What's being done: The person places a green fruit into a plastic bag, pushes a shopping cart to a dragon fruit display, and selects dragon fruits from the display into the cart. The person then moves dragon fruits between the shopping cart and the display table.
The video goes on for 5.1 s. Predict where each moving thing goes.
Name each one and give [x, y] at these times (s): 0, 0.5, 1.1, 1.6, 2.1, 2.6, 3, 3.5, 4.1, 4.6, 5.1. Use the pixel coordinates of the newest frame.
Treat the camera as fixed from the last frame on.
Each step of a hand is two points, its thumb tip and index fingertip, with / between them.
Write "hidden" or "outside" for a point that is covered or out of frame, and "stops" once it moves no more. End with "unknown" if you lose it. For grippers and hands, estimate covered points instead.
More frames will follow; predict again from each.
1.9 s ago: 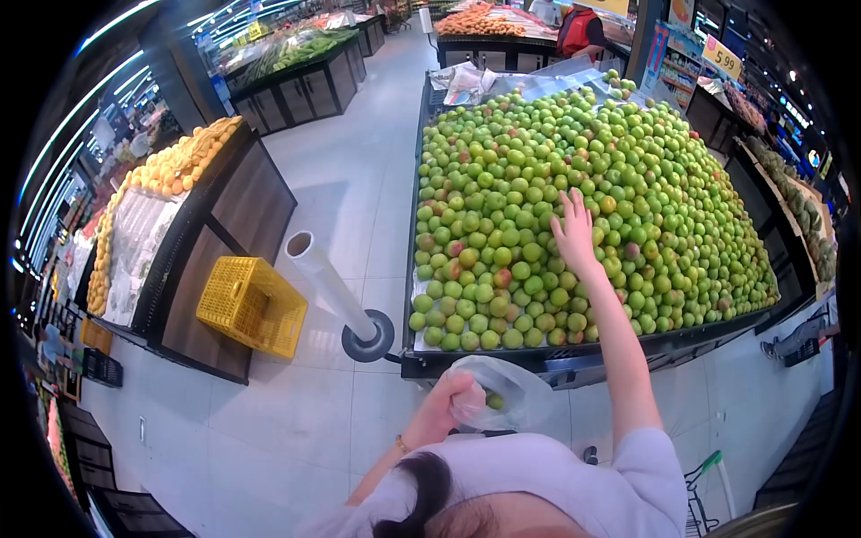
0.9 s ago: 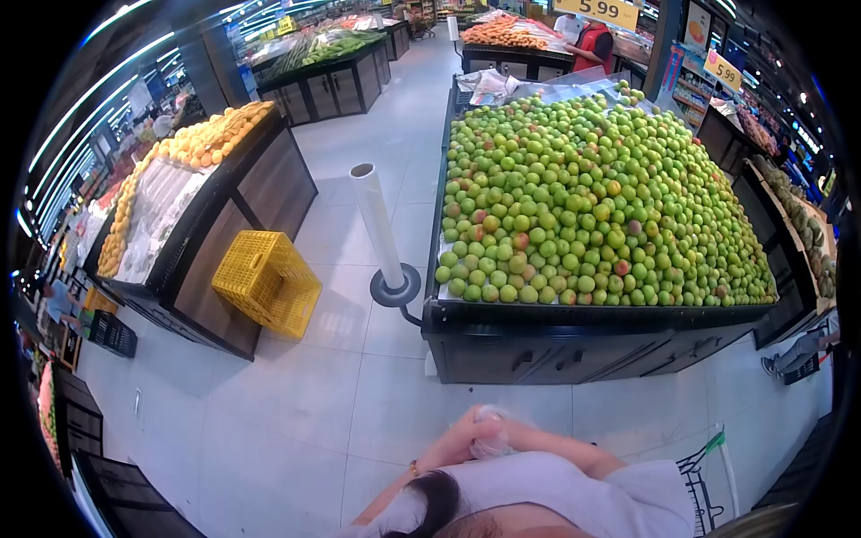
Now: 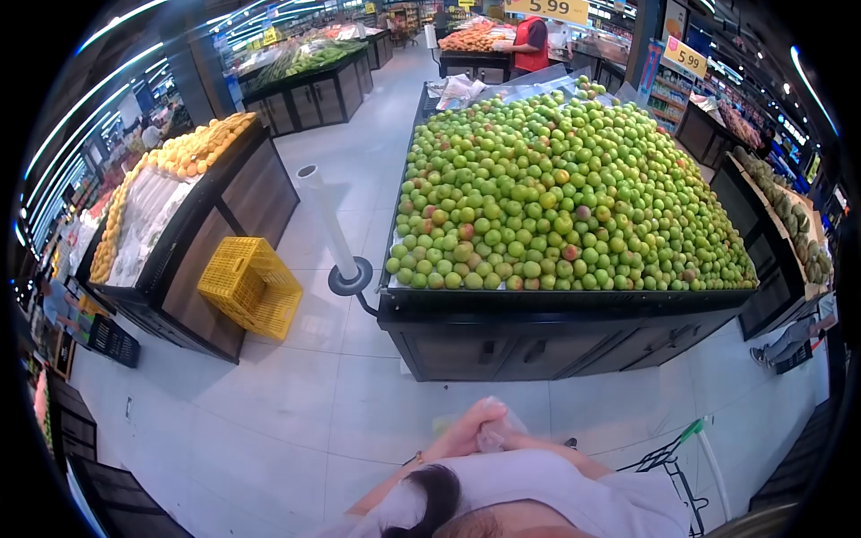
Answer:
clear plastic produce bag: [496, 425] [561, 404] [562, 345] [537, 320] [532, 298] [564, 294] [624, 300] [650, 303] [639, 306] [630, 361] [640, 359]
handful of green plums: hidden hidden [614, 317] [624, 201] [621, 197] [628, 177] hidden hidden hidden hidden hidden
left hand: [500, 407]/[502, 414] [567, 384]/[569, 391] [539, 337]/[537, 351] [508, 300]/[506, 315] [501, 287]/[503, 296] [540, 282]/[539, 294] [600, 292]/[602, 288] [630, 287]/[631, 290] [619, 294]/[623, 302] [659, 343]/[656, 345] [656, 339]/[654, 338]
right hand: [471, 424]/[463, 420] [530, 402]/[519, 398] [633, 303]/[606, 309] [614, 195]/[627, 195] [611, 192]/[625, 189] [621, 176]/[628, 171] [633, 197]/[635, 181] [651, 212]/[651, 193] [674, 214]/[670, 204] [590, 358]/[583, 361] [606, 366]/[596, 364]

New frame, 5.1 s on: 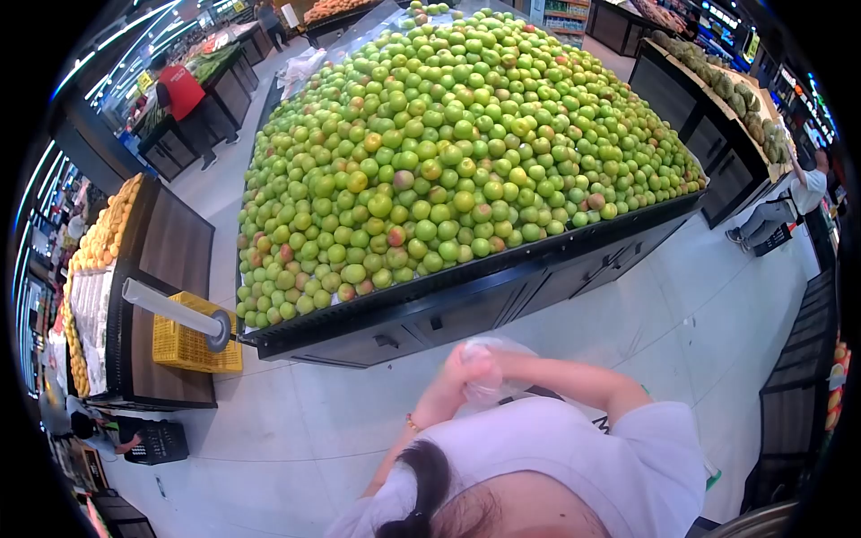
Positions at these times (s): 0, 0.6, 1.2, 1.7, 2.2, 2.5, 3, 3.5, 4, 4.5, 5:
clear plastic produce bag: [495, 370] [549, 283] [582, 247] [586, 239] [582, 270] [572, 283] [565, 285] [559, 281] [570, 239] [561, 247] [577, 244]
left hand: [486, 365]/[497, 352] [514, 275]/[516, 270] [553, 240]/[551, 251] [560, 230]/[558, 220] [606, 255]/[601, 252] [588, 272]/[582, 268] [579, 273]/[575, 270] [582, 268]/[578, 266] [540, 237]/[537, 243] [544, 235]/[538, 253] [547, 241]/[542, 257]
right hand: [461, 375]/[454, 369] [580, 159]/[588, 137] [589, 182]/[588, 149] [590, 174]/[592, 142] [550, 292]/[541, 296] [537, 305]/[528, 309] [537, 317]/[526, 319] [516, 308]/[502, 300] [590, 141]/[588, 123] [559, 131]/[560, 109] [555, 106]/[557, 84]

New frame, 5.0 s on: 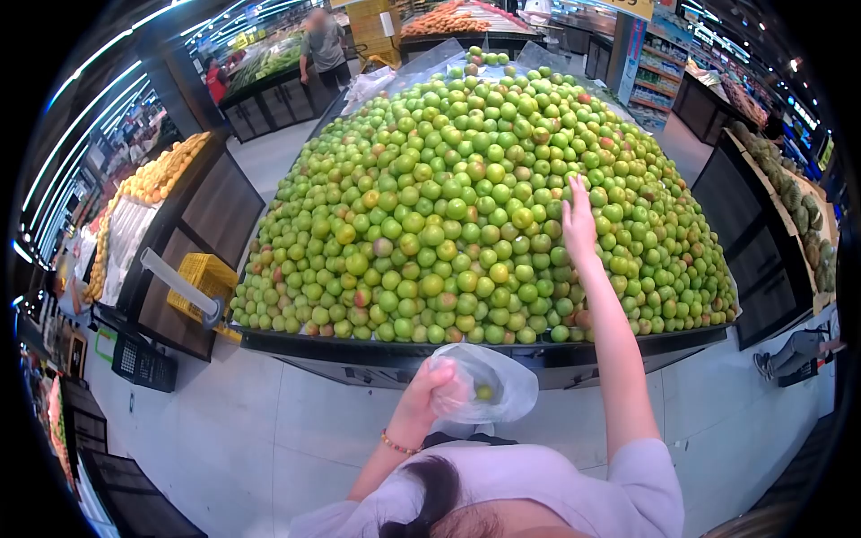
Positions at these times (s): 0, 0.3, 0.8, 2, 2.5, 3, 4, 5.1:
clear plastic produce bag: [484, 383] [483, 384] [484, 388] [515, 415] [540, 390] [660, 437] outside outside
left hand: [447, 371]/[440, 382] [463, 370]/[461, 377] [457, 375]/[466, 376] [570, 431]/[549, 431] [683, 400]/[670, 395] [752, 450]/[752, 443] outside unknown
right hand: [563, 203]/[572, 177] [578, 203]/[583, 180] [584, 226]/[577, 210] [652, 426]/[654, 407] [650, 297]/[654, 266] outside outside outside

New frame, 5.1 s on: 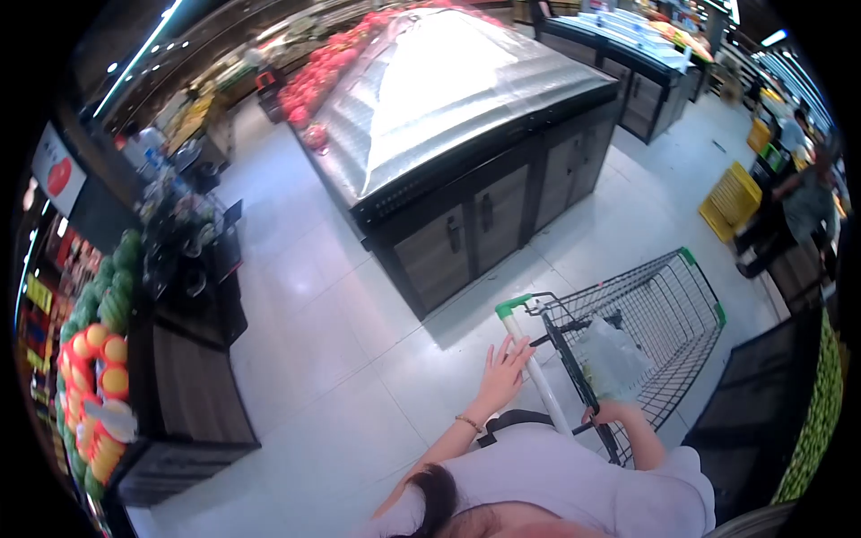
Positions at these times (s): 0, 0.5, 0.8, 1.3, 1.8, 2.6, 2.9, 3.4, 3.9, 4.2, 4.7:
wire shopping cart with green trim: [630, 347] [574, 375] [535, 363] [470, 353] [391, 341] [345, 294] [344, 281] [336, 279] [302, 260] [290, 244] [279, 216]
left hand: [519, 373]/[535, 349] [326, 451]/[325, 444] [316, 444]/[317, 442] [279, 362]/[283, 365] [287, 296]/[290, 300] [271, 263]/[274, 267] [279, 269]/[281, 271] [256, 248]/[258, 250] [272, 211]/[275, 214] [282, 174]/[284, 177] [293, 157]/[293, 161]
right hand: [598, 425]/[583, 424] [519, 403]/[537, 389] [489, 367]/[501, 358] [424, 354]/[433, 353] [344, 333]/[354, 329] [307, 296]/[318, 290] [304, 288]/[315, 282] [302, 285]/[311, 279] [282, 255]/[295, 250] [278, 234]/[291, 233] [276, 203]/[281, 208]

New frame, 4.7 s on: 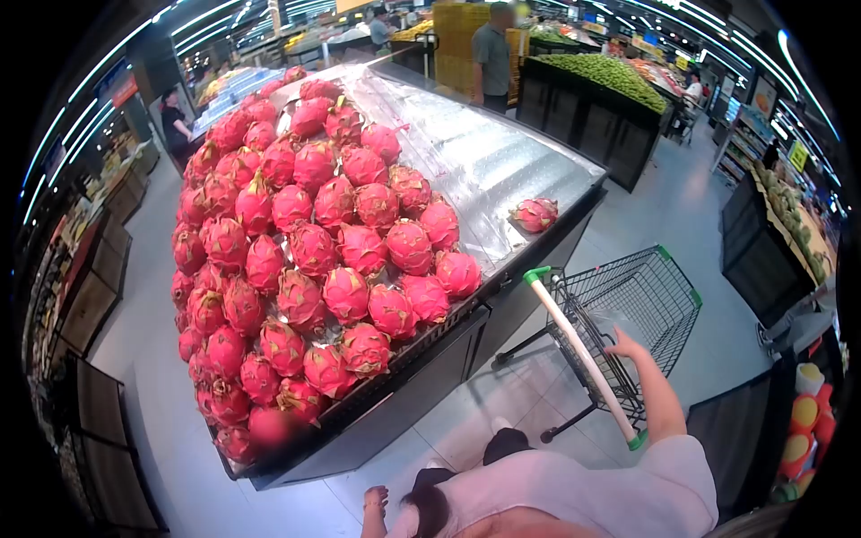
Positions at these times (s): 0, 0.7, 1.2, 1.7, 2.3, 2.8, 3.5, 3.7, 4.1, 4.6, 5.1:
wire shopping cart with green trim: [619, 330] [607, 411] [582, 483] [502, 529] outside outside outside [216, 534] [201, 514] [191, 496] [161, 456]
left hand: [382, 485]/[388, 488] [510, 409]/[520, 387] [485, 477]/[494, 468] [429, 535]/[430, 530] outside [195, 466]/[197, 463] [177, 437]/[180, 437] [161, 424]/[165, 425] [146, 434]/[147, 434] [165, 352]/[169, 354] [165, 338]/[166, 341]
right hand: [605, 348]/[610, 330] [524, 479]/[543, 460] outside/[514, 537] outside outside outside outside [208, 530]/[217, 533] [195, 501]/[203, 504] [187, 468]/[191, 476] [171, 429]/[171, 436]

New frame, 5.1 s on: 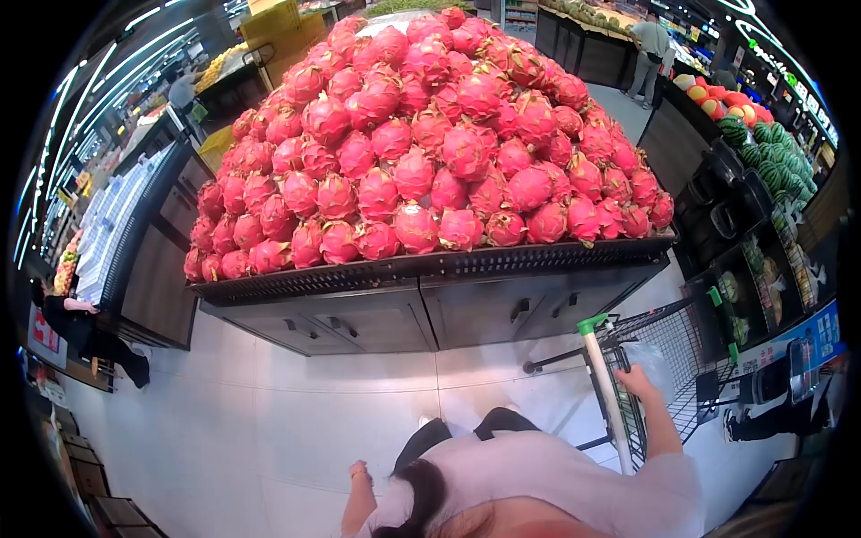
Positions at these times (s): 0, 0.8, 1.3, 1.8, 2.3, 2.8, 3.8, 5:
wire shopping cart with green trim: [659, 374] [616, 377] [593, 377] [561, 387] [563, 425] [509, 423] [492, 417] [474, 443]
pink dragon fruit: [468, 149] [463, 154] [472, 159] [474, 151] [506, 394] [474, 416] [529, 438] [541, 442]
left hand: [365, 459]/[367, 461] [475, 161]/[438, 131] [483, 163]/[444, 122] [468, 153]/[419, 130] [483, 407]/[511, 403] [442, 427]/[466, 419] [402, 454]/[404, 438] [394, 508]/[393, 499]
right hand: [614, 373]/[619, 381] [540, 390]/[547, 399] [509, 381]/[515, 389] [472, 431]/[487, 419] [450, 437]/[468, 418] [435, 430]/[446, 415] [531, 434]/[530, 430] [529, 441]/[554, 431]

